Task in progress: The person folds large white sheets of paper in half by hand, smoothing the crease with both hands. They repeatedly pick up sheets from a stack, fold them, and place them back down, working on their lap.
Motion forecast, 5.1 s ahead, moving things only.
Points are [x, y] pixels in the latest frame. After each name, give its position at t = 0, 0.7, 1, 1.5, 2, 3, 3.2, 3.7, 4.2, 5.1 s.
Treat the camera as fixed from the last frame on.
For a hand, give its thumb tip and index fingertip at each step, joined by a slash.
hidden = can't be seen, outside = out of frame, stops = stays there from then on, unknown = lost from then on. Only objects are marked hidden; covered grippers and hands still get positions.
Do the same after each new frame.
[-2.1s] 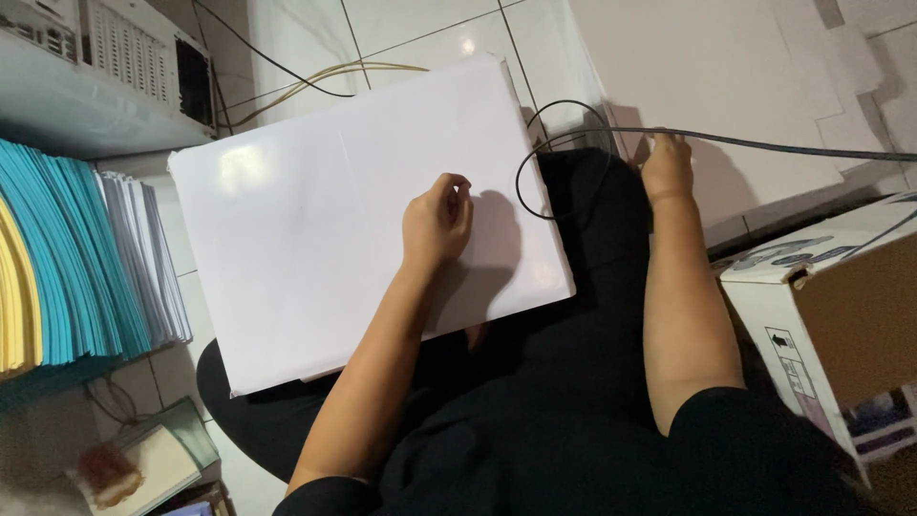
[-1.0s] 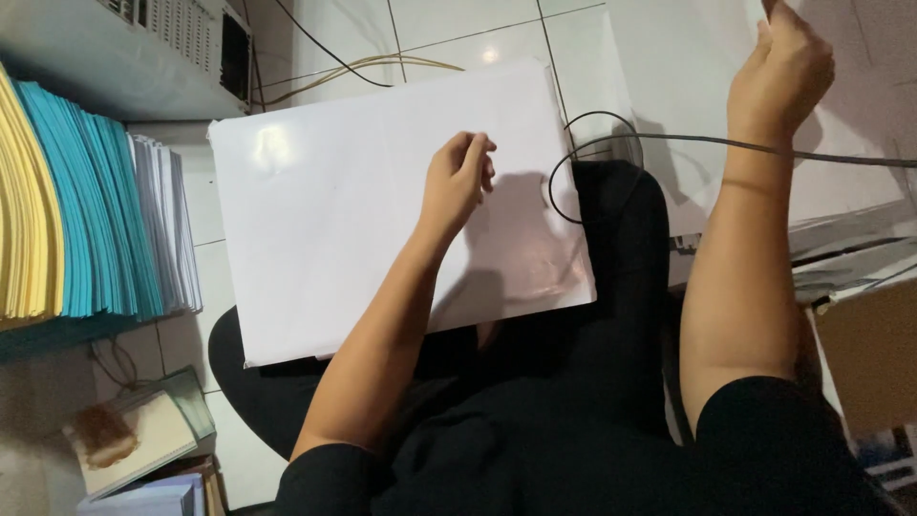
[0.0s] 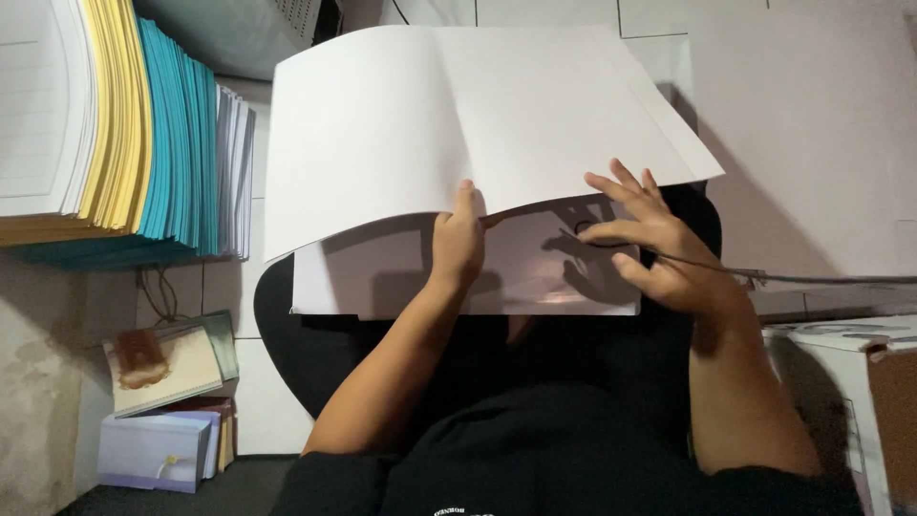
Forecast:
white printed folder sheet: [466, 126] [395, 202] stops
left hand: [468, 190]/[466, 214] [386, 285]/[390, 285] [389, 287]/[406, 294] [504, 202]/[510, 190] [518, 186]/[524, 160] [548, 205]/[540, 148] [535, 176]/[533, 126] [533, 171]/[529, 126] [530, 168]/[528, 127] [546, 109]/[543, 71]
right hand: [611, 260]/[581, 241] [609, 249]/[598, 241] [584, 237]/[593, 217] [583, 265]/[592, 210] [570, 258]/[573, 217] [545, 239]/[553, 192] [549, 250]/[555, 201] [543, 188]/[543, 143] [539, 136]/[533, 95] [562, 257]/[559, 209]

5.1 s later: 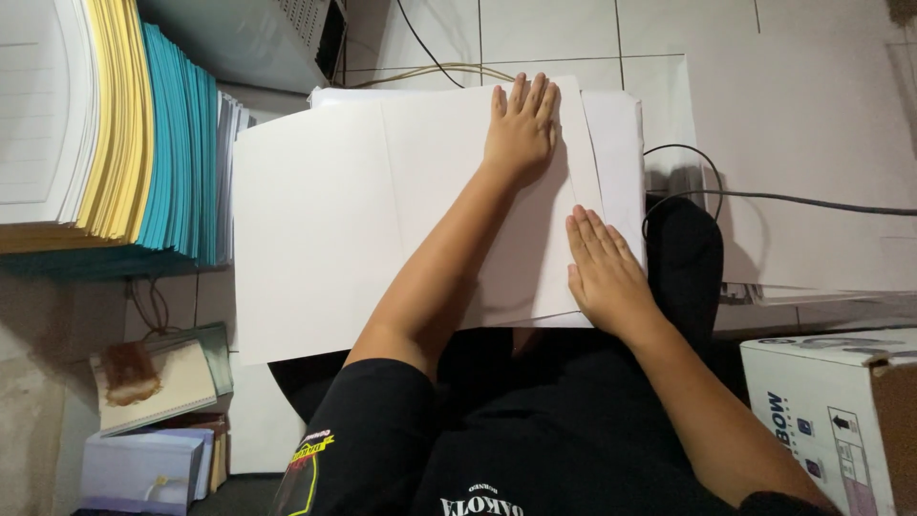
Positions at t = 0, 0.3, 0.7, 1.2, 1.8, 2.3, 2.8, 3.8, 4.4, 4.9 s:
white printed folder sheet: [404, 212] [401, 209] [404, 212] [402, 214] [406, 218] [401, 218] [399, 219] [406, 215] [433, 206] [459, 216]
left hand: [555, 121]/[552, 84] [534, 165]/[536, 124] [528, 161]/[535, 121] [558, 159]/[536, 120] [544, 148]/[522, 111] [532, 142]/[521, 104] [537, 124]/[532, 85] [559, 165]/[546, 169] [538, 157]/[524, 121] [486, 190]/[514, 187]
right hand: [572, 267]/[570, 219] [554, 217]/[553, 169] [542, 164]/[543, 118] [554, 290]/[566, 239] [600, 306]/[569, 240] [542, 166]/[537, 123] [554, 264]/[561, 212] [579, 221]/[586, 214] [599, 204]/[603, 175] [548, 282]/[519, 211]

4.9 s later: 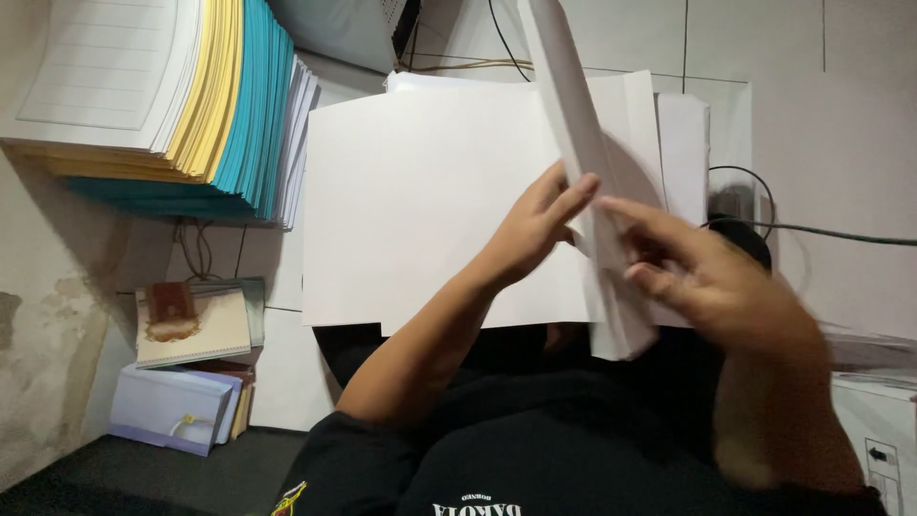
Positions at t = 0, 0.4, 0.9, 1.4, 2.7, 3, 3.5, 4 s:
white printed folder sheet: [552, 201] [473, 209] [504, 208] [512, 209] [518, 207] stops
left hand: [590, 178]/[607, 181] [391, 221]/[403, 249] [439, 226]/[439, 234] [529, 207]/[504, 170] [545, 134]/[537, 97] [541, 134]/[528, 97] stops
right hand: [636, 273]/[608, 205] [559, 269]/[559, 244] [570, 238]/[580, 205] [552, 252]/[563, 205] [586, 276]/[593, 226] [550, 147]/[554, 105] [583, 250]/[591, 201] [560, 147]/[564, 105]

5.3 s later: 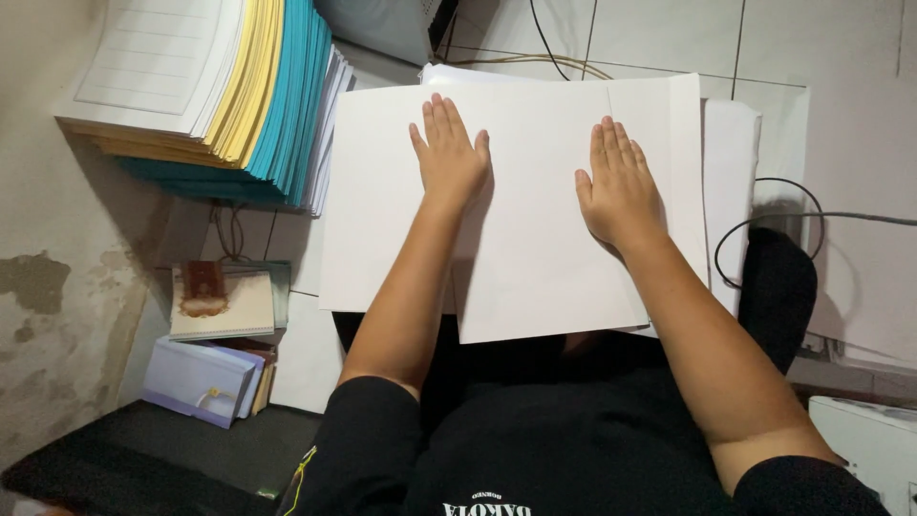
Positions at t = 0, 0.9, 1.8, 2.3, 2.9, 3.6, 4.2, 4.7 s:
white printed folder sheet: [539, 208] [540, 201] [544, 195] [537, 192] [538, 189] [540, 196] stops
left hand: [483, 133]/[449, 106] [499, 322]/[514, 273] [500, 177]/[472, 142] [530, 187]/[510, 149] [506, 157]/[480, 124] [501, 126]/[466, 91] [498, 118]/[463, 88] [640, 192]/[648, 152]
right hand: [578, 172]/[597, 132] [574, 200]/[587, 161] [561, 212]/[578, 165] [529, 168]/[541, 132] [583, 183]/[606, 142] [590, 162]/[614, 120] [592, 195]/[620, 156] [602, 275]/[627, 239]

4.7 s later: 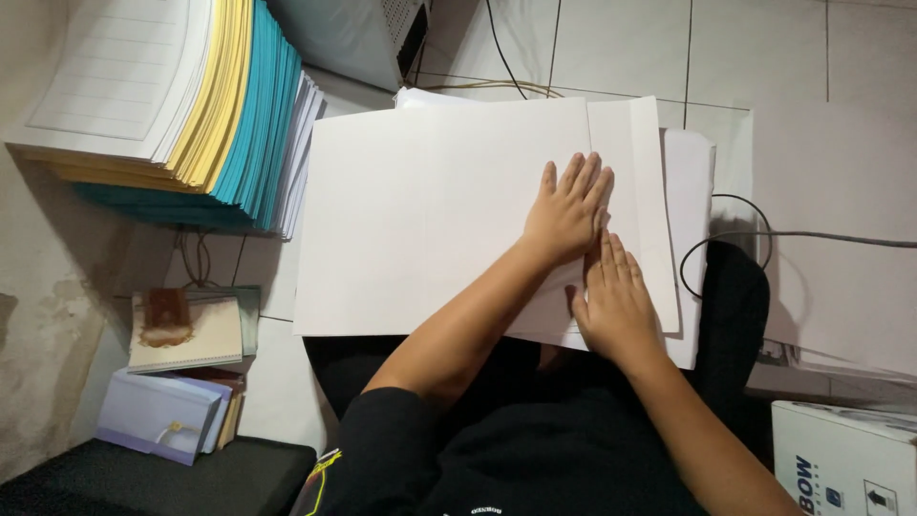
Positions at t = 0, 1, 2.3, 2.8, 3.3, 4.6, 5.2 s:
white printed folder sheet: [509, 215] [509, 212] [387, 205] [97, 114] [108, 99] [112, 21] [112, 21]
bunch of unfolded white sheets: [380, 222] [380, 222] [380, 222] [380, 222] [380, 222] [482, 216] [497, 211]
white wrapped lap board: [689, 208] [689, 208] [689, 208] [689, 208] [689, 208] [661, 204] [661, 165]
left hand: [604, 210]/[609, 172] [475, 260]/[454, 221] [421, 287]/[412, 280] [152, 154]/[153, 168] [134, 123]/[137, 127] [397, 306]/[416, 241] [433, 290]/[450, 251]
right hand: [571, 290]/[593, 255] [550, 209]/[588, 181] [475, 233]/[488, 195] [470, 237]/[465, 228] [464, 240]/[460, 235] [654, 244]/[714, 210] [674, 206]/[702, 198]

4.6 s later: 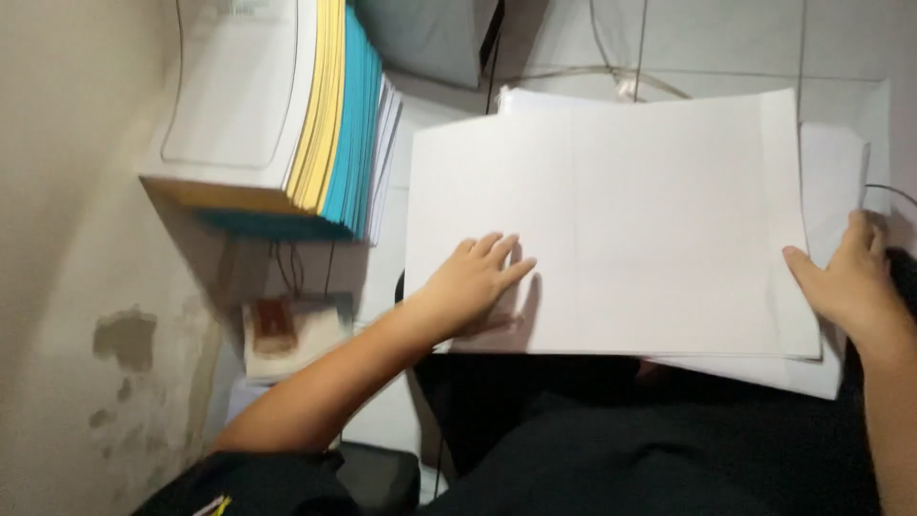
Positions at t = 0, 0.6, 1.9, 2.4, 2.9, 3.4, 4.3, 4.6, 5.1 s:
bunch of unfolded white sheets: [595, 229] [598, 219] [615, 199] [624, 200] [626, 195] [620, 187] [558, 179] [562, 203] [575, 209]
white wrapped lap board: [828, 222] [826, 191] [834, 178] stops
left hand: [513, 325]/[532, 260] [544, 305]/[561, 266] [477, 187]/[449, 178] [490, 222]/[470, 209] [488, 204]/[468, 189] [467, 185]/[456, 185] [391, 186]/[388, 175] [399, 191]/[393, 179] [588, 215]/[602, 196]
right hand: [789, 252]/[862, 213] [806, 207]/[839, 197] [833, 264]/[808, 264] [835, 222]/[828, 217] [838, 226]/[829, 220] [844, 236]/[852, 207] [745, 235]/[789, 203] [777, 244]/[777, 212] [793, 251]/[800, 219]

